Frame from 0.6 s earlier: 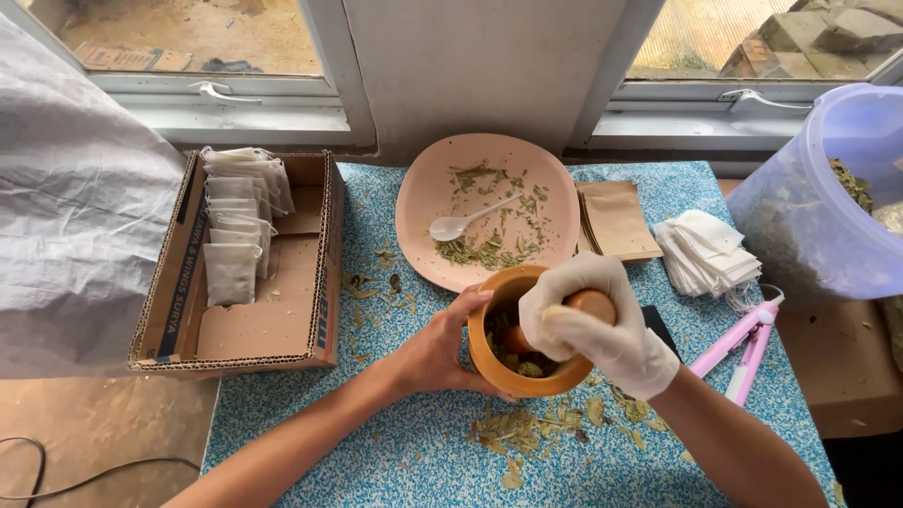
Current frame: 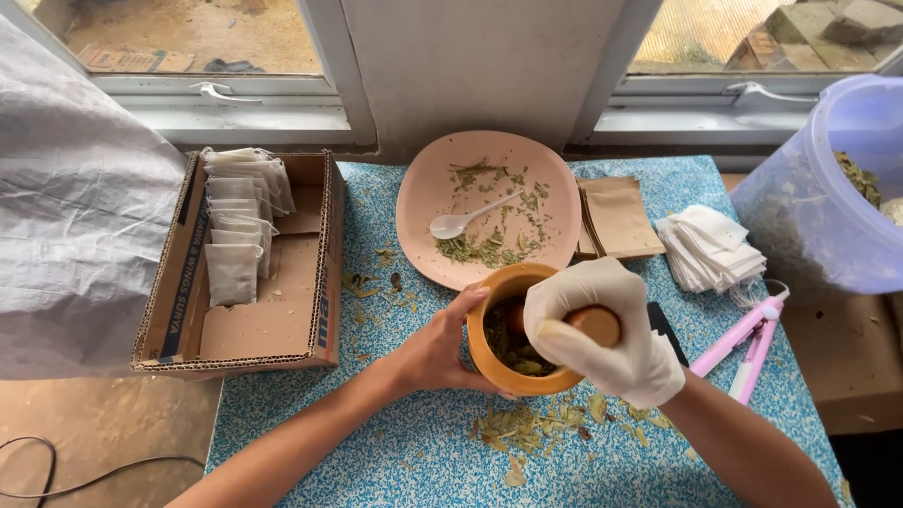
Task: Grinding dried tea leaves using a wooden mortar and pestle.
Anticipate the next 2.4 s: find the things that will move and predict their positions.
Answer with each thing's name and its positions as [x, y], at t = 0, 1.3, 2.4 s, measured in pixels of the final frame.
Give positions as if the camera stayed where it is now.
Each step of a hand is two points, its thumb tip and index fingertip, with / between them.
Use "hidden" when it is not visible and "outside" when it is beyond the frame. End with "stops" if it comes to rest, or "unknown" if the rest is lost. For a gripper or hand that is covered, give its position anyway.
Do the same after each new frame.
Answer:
right hand: [524, 333]/[545, 363] [539, 348]/[552, 368] [562, 314]/[574, 348]

